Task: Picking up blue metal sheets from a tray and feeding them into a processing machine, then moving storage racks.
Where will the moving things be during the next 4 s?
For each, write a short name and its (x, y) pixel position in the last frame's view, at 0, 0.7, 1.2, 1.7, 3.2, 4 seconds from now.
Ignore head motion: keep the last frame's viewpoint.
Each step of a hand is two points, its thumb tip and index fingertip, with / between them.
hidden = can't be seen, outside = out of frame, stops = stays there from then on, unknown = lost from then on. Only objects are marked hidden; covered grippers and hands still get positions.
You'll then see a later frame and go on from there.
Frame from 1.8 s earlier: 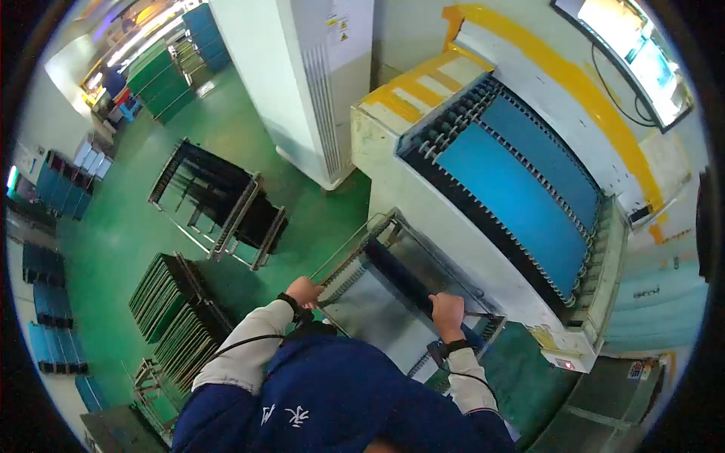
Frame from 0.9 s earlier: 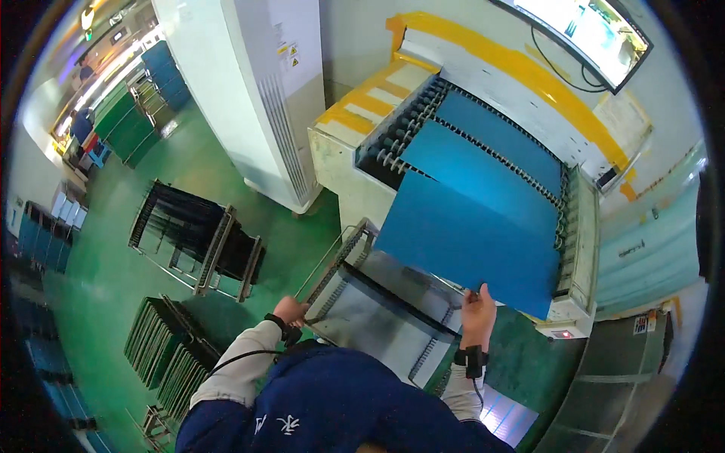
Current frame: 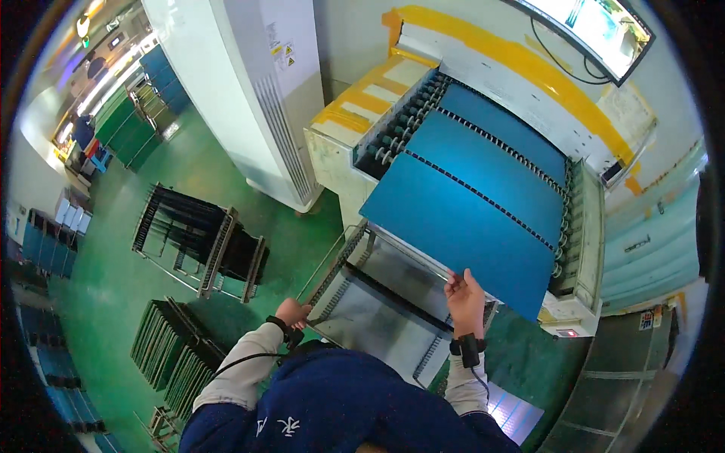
blue metal sheet: (462, 231) (466, 220) (469, 215) (472, 211) (495, 168) (495, 168)
right hand: (470, 271)/(463, 275) (471, 259)/(466, 263) (473, 254)/(467, 254) (475, 250)/(469, 249) (448, 262)/(435, 263) (401, 314)/(408, 302)

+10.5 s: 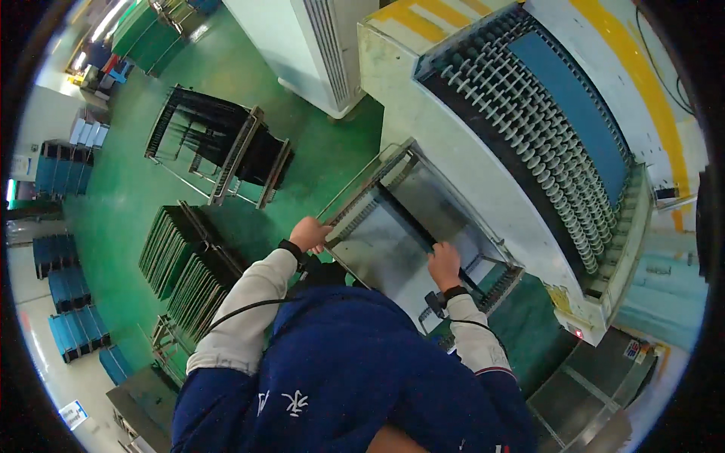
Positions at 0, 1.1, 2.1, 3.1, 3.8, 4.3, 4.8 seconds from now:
blue metal sheet: (421, 236) (444, 247) (578, 185) (589, 124) stops
slotted metal rack: (419, 238) (425, 247) (418, 249) (422, 244) (425, 244) (428, 247) (433, 250)
right hand: (431, 255)/(435, 249) (439, 258)/(438, 254) (558, 206)/(560, 197) (485, 212)/(473, 204) (423, 261)/(428, 240) (424, 268)/(430, 245) (425, 271)/(429, 248)

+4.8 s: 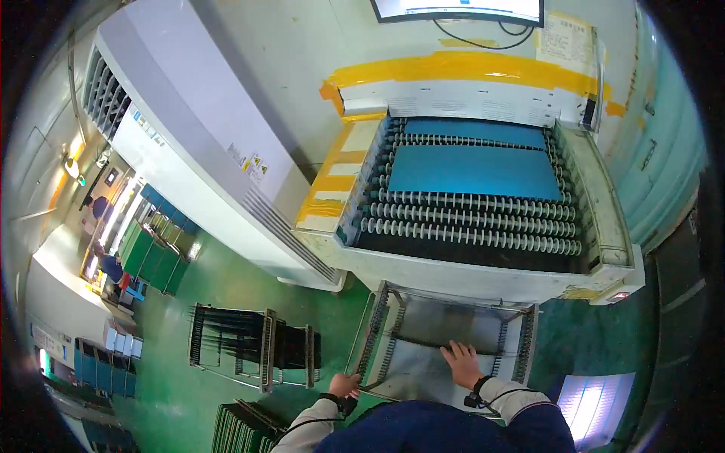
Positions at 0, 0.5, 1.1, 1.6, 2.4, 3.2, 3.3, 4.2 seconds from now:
blue metal sheet: (439, 348) (440, 349) (441, 347) (435, 346) (435, 340) (455, 290) (452, 287) (450, 278)
blue metal sheet: (439, 348) (440, 349) (441, 347) (435, 346) (435, 341) (453, 292) (450, 289) (483, 281)
slotted metal rack: (446, 348) (446, 348) (442, 349) (441, 348) (430, 349) (447, 357) stops
left hand: (360, 377)/(356, 387) (359, 376)/(356, 388) (358, 377)/(355, 390) (359, 375)/(358, 388) (361, 373)/(361, 386) (379, 357)/(387, 367) (381, 352)/(398, 359) (386, 345)/(399, 337)
right hand: (454, 366)/(445, 348) (451, 358)/(450, 353) (460, 351)/(464, 351) (459, 350)/(460, 348) (468, 348)/(470, 347) (483, 288)/(481, 295) (481, 284)/(475, 291) (522, 304)/(514, 300)

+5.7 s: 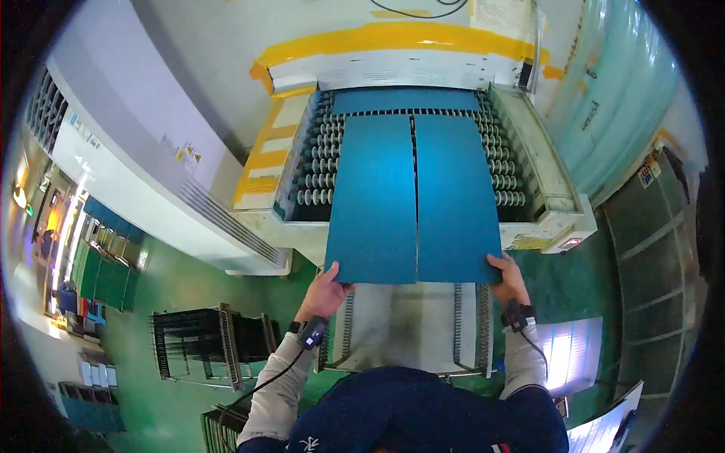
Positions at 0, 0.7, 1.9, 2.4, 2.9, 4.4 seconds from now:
blue metal sheet: (374, 198) (380, 187) (383, 175) stops
blue metal sheet: (457, 197) (456, 188) (459, 175) stops
slotted metal rack: (406, 319) (406, 319) (408, 318) (404, 318) (402, 322) (392, 341)
left hand: (336, 263)/(345, 260) (340, 252)/(350, 250) (317, 325)/(316, 328) (325, 331)/(312, 325) (326, 341)/(316, 338) (325, 372)/(317, 368)
right hand: (490, 255)/(485, 250) (493, 240)/(485, 236) (450, 371)/(452, 384) (443, 378)/(444, 388) (451, 352)/(460, 355) (434, 273)/(435, 272)

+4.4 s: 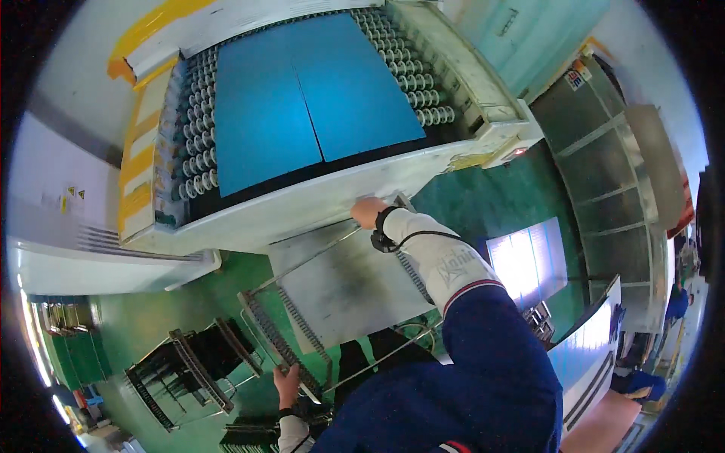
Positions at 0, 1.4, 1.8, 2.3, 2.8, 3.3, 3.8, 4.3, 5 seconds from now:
slotted metal rack: (346, 306) (345, 286) (334, 315) (275, 378) outside outside outside outside outside
left hand: (295, 365)/(286, 363) (299, 354)/(294, 354) (304, 382)/(299, 382) (303, 446)/(307, 448) outside outside outside outside outside
right hand: (362, 219)/(364, 217) (397, 194)/(400, 190) (374, 261)/(375, 249) (285, 280)/(283, 261) (245, 452)/(245, 446) outside outside outside outside

